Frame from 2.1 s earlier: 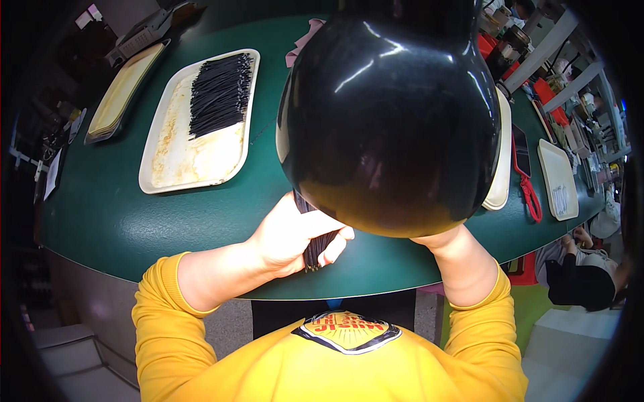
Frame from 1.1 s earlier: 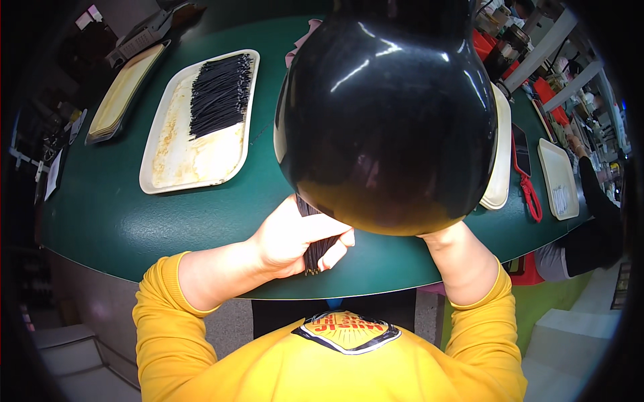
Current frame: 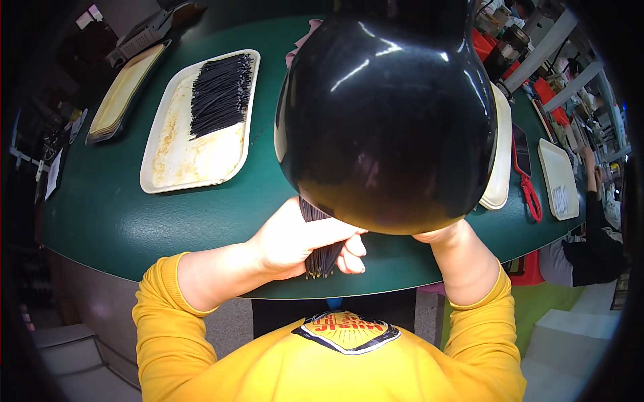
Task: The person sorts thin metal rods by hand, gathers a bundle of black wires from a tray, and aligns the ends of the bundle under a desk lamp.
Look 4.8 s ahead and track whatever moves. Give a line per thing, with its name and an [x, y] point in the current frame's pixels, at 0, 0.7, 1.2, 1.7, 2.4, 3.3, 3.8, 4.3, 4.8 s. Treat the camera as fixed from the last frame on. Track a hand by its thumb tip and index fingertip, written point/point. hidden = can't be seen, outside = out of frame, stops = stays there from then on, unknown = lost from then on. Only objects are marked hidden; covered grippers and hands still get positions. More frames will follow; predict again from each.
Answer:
bundle of black wires: [321, 235] [322, 233] [323, 235] [322, 234] [322, 234] [323, 236] [324, 236] [319, 233] [314, 218]
right hand: [379, 218]/[368, 181] [382, 192]/[388, 136] [377, 206]/[391, 130] [381, 203]/[384, 135] [394, 196]/[379, 145] [372, 198]/[372, 154] [383, 200]/[376, 158] [411, 186]/[399, 161] [414, 129]/[410, 112]

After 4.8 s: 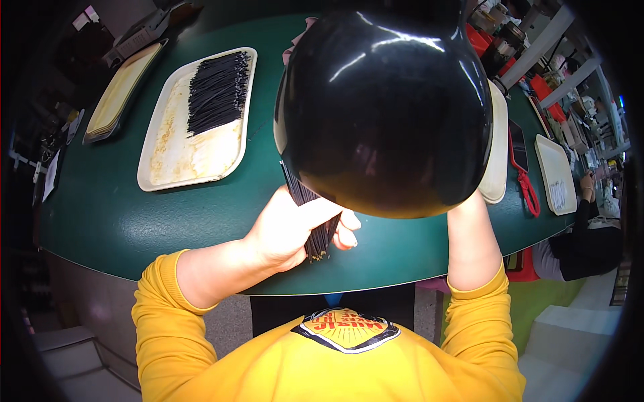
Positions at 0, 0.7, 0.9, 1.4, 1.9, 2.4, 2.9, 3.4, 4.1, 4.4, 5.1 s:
bundle of black wires: [312, 213] [321, 228] [320, 230] [322, 236] [318, 237] [315, 236] [317, 234] [316, 233] [318, 236] [320, 245] [322, 237]
left hand: [336, 201]/[349, 205] [347, 211]/[357, 216] [348, 211]/[364, 213] [359, 221]/[365, 232] [341, 214]/[352, 217] [335, 209]/[344, 212] [340, 206]/[346, 207] [340, 207]/[348, 209] [340, 215]/[349, 214] [347, 223]/[359, 222] [342, 216]/[355, 219]
right hand: [411, 125]/[407, 108] [399, 176]/[390, 149] [394, 187]/[382, 156] [364, 207]/[358, 160] [378, 200]/[382, 161] [377, 195]/[386, 159] [377, 189]/[384, 158] [379, 192]/[384, 167] [389, 181]/[390, 155] [378, 209]/[366, 168] [402, 184]/[387, 162]

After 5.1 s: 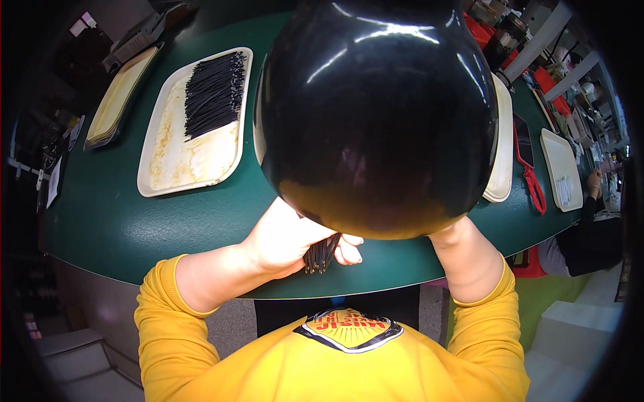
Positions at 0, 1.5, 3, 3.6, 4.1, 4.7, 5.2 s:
left hand: [340, 219]/[353, 222] [351, 227]/[357, 229] [339, 212]/[349, 210] [339, 217]/[342, 221] [344, 217]/[352, 223] [340, 217]/[346, 221] [344, 225]/[355, 227]
right hand: [402, 184]/[386, 161] [374, 204]/[365, 166] [378, 192]/[376, 160] [379, 189]/[387, 175] [373, 199]/[382, 187] [388, 186]/[387, 160] [392, 204]/[382, 190]

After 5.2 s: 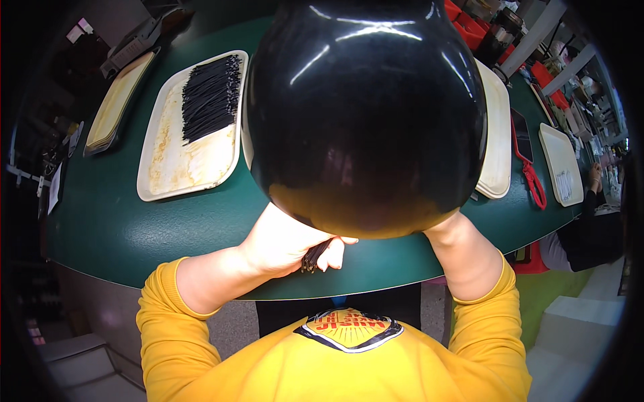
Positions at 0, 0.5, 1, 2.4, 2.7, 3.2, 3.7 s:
left hand: [341, 225]/[352, 226] [334, 218]/[350, 216] [344, 221]/[360, 227] [336, 214]/[350, 220] [335, 211]/[352, 215] [357, 222]/[364, 239] [336, 212]/[345, 220]
right hand: [388, 202]/[377, 189] [394, 184]/[387, 141] [401, 178]/[385, 152] [355, 187]/[343, 158] [379, 202]/[360, 169] [364, 199]/[349, 156] [368, 180]/[374, 144]

